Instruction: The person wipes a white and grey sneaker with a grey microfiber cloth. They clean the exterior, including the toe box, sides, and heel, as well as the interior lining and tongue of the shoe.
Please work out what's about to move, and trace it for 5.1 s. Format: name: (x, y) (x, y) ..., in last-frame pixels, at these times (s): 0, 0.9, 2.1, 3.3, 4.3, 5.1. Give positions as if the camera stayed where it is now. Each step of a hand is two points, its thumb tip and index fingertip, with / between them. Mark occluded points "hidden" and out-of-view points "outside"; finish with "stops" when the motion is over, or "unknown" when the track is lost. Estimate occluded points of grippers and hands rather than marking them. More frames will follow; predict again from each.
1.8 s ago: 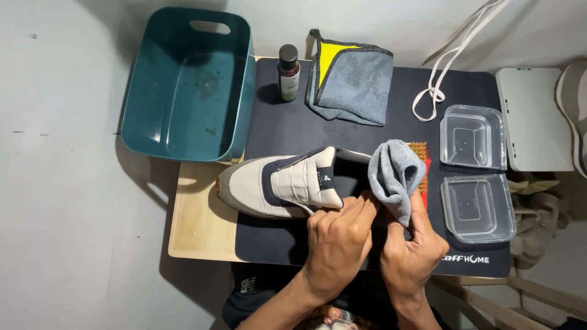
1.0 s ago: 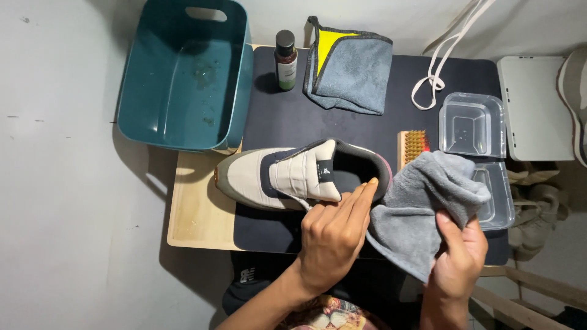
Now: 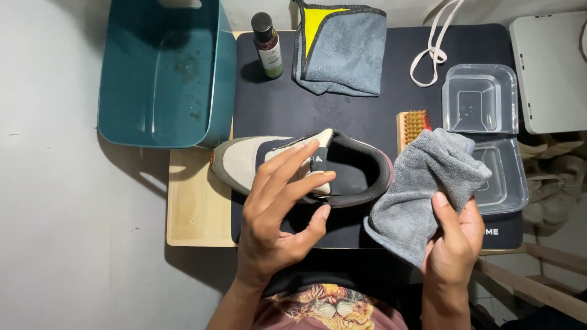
white and grey unlaced sneaker: (293, 156) (274, 158) (322, 198) (316, 190) (318, 182) (399, 89)
grey microfiber cloth: (427, 191) (436, 178) (348, 102) (435, 80) (453, 234) (479, 163)
left hand: (323, 201)/(328, 177) (347, 185)/(327, 183) (322, 169)/(320, 150) (325, 128)/(308, 150) (324, 138)/(288, 146) (391, 178)/(399, 141)
right hand: (439, 195)/(443, 166) (452, 188)/(461, 153) (387, 122)/(361, 93) (437, 121)/(456, 87) (478, 239)/(484, 243) (465, 190)/(502, 154)

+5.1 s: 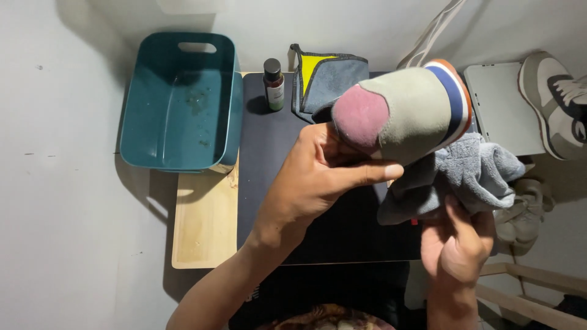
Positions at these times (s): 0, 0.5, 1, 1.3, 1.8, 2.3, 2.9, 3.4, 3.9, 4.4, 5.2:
white and grey unlaced sneaker: (402, 112) (364, 145) (350, 146) (354, 139) (361, 131) (355, 152) (334, 137) (342, 144) (342, 156) (341, 164) (325, 158)
grey microfiber cloth: (459, 176) (456, 171) (395, 157) (401, 173) (384, 211) (489, 195) (358, 164) (356, 197) (347, 227) (442, 195) (409, 161)
left hand: (401, 175)/(402, 150) (341, 195)/(331, 199) (354, 209)/(352, 205) (355, 205)/(355, 186) (361, 191)/(349, 164) (345, 214)/(336, 188) (330, 220)/(330, 201) (322, 212)/(330, 206) (318, 221)/(328, 196) (295, 218)/(306, 206) (299, 184)/(296, 185)
right hand: (450, 198)/(475, 167) (457, 189)/(479, 161) (407, 178)/(397, 159) (413, 209)/(407, 185) (387, 238)/(377, 229) (519, 209)/(534, 190) (372, 190)/(368, 176) (359, 237)/(341, 226) (345, 270)/(327, 270) (457, 211)/(484, 198) (430, 165)/(442, 141)

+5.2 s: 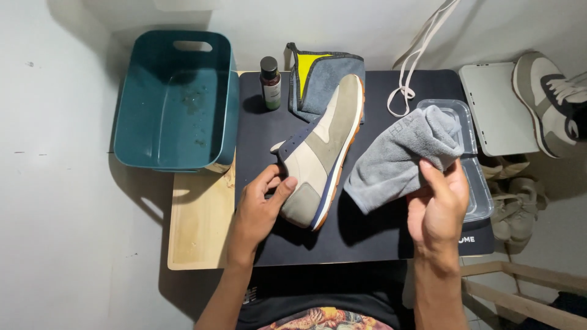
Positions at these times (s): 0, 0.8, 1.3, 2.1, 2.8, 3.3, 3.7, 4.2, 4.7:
white and grey unlaced sneaker: (321, 154) (306, 163) (316, 139) (311, 155) (316, 143) (319, 144) (321, 140) (316, 146) (316, 143)
grey microfiber cloth: (405, 156) (335, 113) (319, 178) (359, 137) (305, 197) (306, 206) (315, 214) (369, 100) (339, 167)
left hand: (295, 181)/(293, 181) (278, 130)/(314, 148) (274, 132)/(316, 139) (259, 135)/(307, 157) (286, 153)/(303, 166) (320, 170)/(323, 164) (281, 131)/(318, 143) (318, 165)/(323, 157) (311, 160)/(325, 155)
right hand: (426, 160)/(438, 136) (343, 151)/(342, 144) (331, 208)/(327, 208) (377, 160)/(376, 140) (314, 232)/(296, 232) (320, 240)/(300, 246) (348, 258)/(327, 256) (395, 122)/(385, 90) (354, 191)/(337, 177)

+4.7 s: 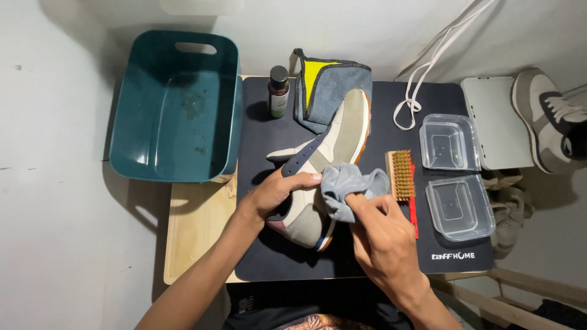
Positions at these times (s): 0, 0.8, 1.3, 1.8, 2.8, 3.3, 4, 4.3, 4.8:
white and grey unlaced sneaker: (323, 160) (324, 167) (317, 177) (328, 153) (323, 196) (311, 191) (295, 180) (296, 177) (298, 196)
grey microfiber cloth: (349, 189) (333, 281) (350, 124) (339, 195) (412, 169) (361, 175) (338, 272) (369, 232) (394, 225)
left hand: (318, 179)/(331, 173) (319, 180)/(324, 166) (287, 135)/(324, 154) (290, 138)/(322, 152) (331, 230)/(321, 235) (335, 240)/(320, 233) (334, 217)/(314, 211) (331, 203)/(303, 206) (329, 246)/(334, 216)
right hand: (363, 214)/(347, 200) (359, 275)/(334, 257) (369, 149)/(358, 128) (352, 228)/(331, 222) (433, 168)/(439, 145) (371, 211)/(374, 182) (345, 246)/(333, 221) (386, 215)/(374, 188) (422, 202)/(415, 194)

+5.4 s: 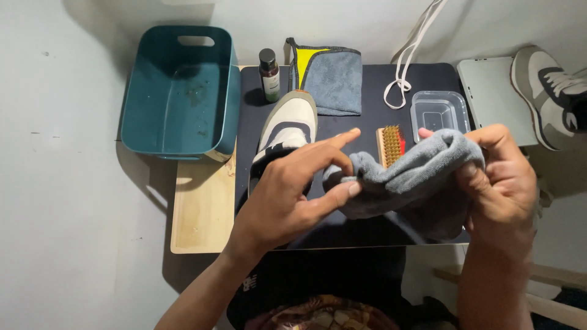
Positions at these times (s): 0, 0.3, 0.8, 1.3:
grey microfiber cloth: (408, 179) (416, 149) (365, 123) (386, 116)
left hand: (355, 188)/(345, 181) (378, 147)/(355, 124) (354, 97)/(361, 83) (358, 60)/(357, 56)
right hand: (462, 166)/(461, 149) (460, 99)/(456, 96) (403, 177)/(430, 152) (417, 92)/(419, 89)

